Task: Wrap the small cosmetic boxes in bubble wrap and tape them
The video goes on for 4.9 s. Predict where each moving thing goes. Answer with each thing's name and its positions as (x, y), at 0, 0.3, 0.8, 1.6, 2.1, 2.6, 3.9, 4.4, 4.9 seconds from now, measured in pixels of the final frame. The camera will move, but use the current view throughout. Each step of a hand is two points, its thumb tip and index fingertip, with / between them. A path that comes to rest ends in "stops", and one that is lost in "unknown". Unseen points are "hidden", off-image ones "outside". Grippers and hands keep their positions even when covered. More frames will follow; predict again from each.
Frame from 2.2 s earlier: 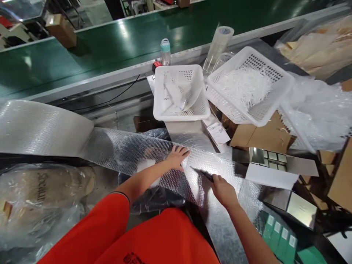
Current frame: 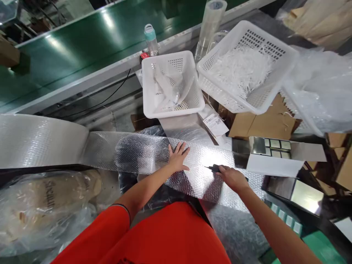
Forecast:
bubble wrap sheet on a roll: (151, 154) (151, 155) (155, 158) (152, 158) (153, 158) (152, 157) (155, 161) (218, 170) (217, 172)
black utility knife: (220, 169) (244, 178) (245, 177) (244, 177) (244, 176) hidden (235, 213) (237, 237) (245, 256)
left hand: (188, 169)/(190, 148) (187, 169)/(189, 148) (213, 181)/(213, 155) (181, 174)/(187, 154) (200, 177)/(205, 156) (206, 183)/(208, 160) (215, 184)/(216, 161) unknown
right hand: (218, 173)/(219, 170) (245, 182)/(248, 179) stops

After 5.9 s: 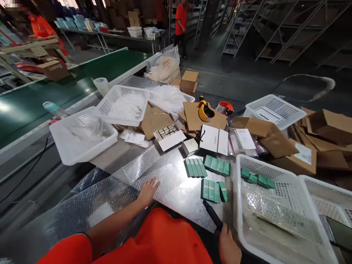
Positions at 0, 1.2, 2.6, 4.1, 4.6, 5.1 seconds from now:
bubble wrap sheet on a roll: (102, 199) (99, 208) (83, 212) stops
black utility knife: (215, 218) hidden (212, 211) stops
shiny gold cosmetic box: (190, 147) (186, 146) (161, 177) (158, 182) (163, 179) (162, 178)
left hand: (149, 195)/(159, 182) (149, 199)/(156, 182) (148, 187)/(152, 183) (148, 182)/(150, 176) (158, 178)/(153, 174) (158, 178)/(155, 174)
right hand: (224, 233)/(220, 226) (183, 148)/(187, 142) (156, 178)/(161, 171) (153, 177)/(160, 172) (178, 168)/(178, 167) (169, 173)/(171, 176)

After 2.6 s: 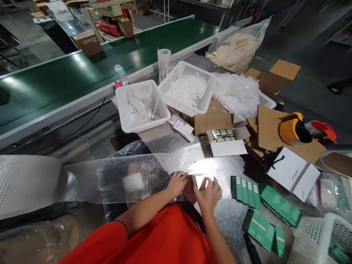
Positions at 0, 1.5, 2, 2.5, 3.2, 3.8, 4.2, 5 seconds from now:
bubble wrap sheet on a roll: (127, 177) (128, 179) (130, 180) (132, 183) (133, 185) (133, 185) (136, 183) (143, 188)
shiny gold cosmetic box: (202, 183) (198, 187) (202, 185) (201, 184) (199, 185) (195, 183) (196, 189) (197, 196)
left hand: (184, 185)/(187, 182) (187, 181)/(190, 176) (199, 184)/(192, 174) (200, 183)/(194, 176) (188, 187)/(197, 175) (195, 192)/(184, 167) (201, 202)/(190, 185) (202, 209)/(203, 181)
right hand: (198, 183)/(205, 178) (197, 182)/(204, 178) (223, 182)/(221, 180) (214, 185)/(216, 190) (220, 181)/(221, 187) (228, 185)/(228, 192) stops

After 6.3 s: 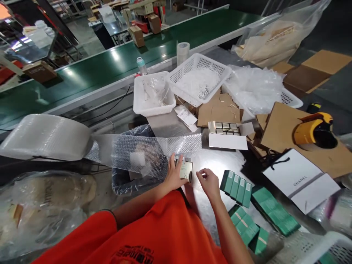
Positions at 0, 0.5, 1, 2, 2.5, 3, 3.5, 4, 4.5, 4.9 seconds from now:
bubble wrap sheet on a roll: (135, 154) (129, 153) (129, 153) (134, 153) (132, 151) (128, 151) (128, 150) (129, 152) (133, 148) (132, 149)
shiny gold cosmetic box: (185, 170) (194, 173) (199, 172) (204, 176) (201, 173) (191, 166) (185, 170) (191, 171) (203, 178) (204, 180)

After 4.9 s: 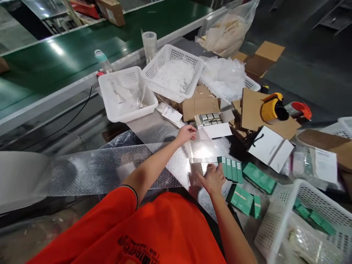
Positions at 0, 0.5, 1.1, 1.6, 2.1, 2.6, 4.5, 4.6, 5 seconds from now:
bubble wrap sheet on a roll: (121, 167) (124, 168) (124, 166) (127, 163) (122, 163) (121, 163) (128, 165) stops
black utility knife: (234, 216) (234, 216) (233, 214) (222, 191) (209, 165) (168, 160) hidden (206, 150) (204, 150)
left hand: (196, 134)/(197, 128) (190, 175)/(196, 167) (180, 168)/(185, 161) (169, 166)/(170, 151) (158, 159)/(159, 146) (163, 162)/(163, 148) (162, 161)/(162, 148) (162, 161)/(162, 148) (178, 152)/(176, 140)
right hand: (199, 171)/(210, 166) (200, 171)/(208, 165) (233, 213)/(237, 213) unknown

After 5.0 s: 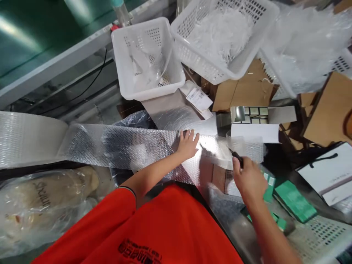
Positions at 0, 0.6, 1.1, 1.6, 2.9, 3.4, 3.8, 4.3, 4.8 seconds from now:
bubble wrap sheet on a roll: (140, 149) (126, 149) (122, 150) (130, 153) (123, 154) (125, 153) (124, 153) (132, 151) (132, 154)
black utility knife: (239, 161) (246, 183) (242, 185) (271, 227) hidden (254, 251) stops
shiny gold cosmetic box: (224, 180) (223, 179) (221, 178) (224, 178) (224, 175) (214, 174) (207, 170) (229, 174) (212, 168)
left hand: (196, 149)/(198, 134) (172, 113)/(168, 115) (186, 136)/(190, 122) (196, 183)/(202, 178) (224, 178)/(220, 174) (205, 174)/(203, 167) (203, 171)/(200, 176) (226, 176)/(222, 175) unknown
right hand: (235, 159)/(238, 162) (227, 180)/(235, 183) (227, 179)/(234, 182) (255, 212)/(252, 209) (225, 181)/(236, 175) unknown

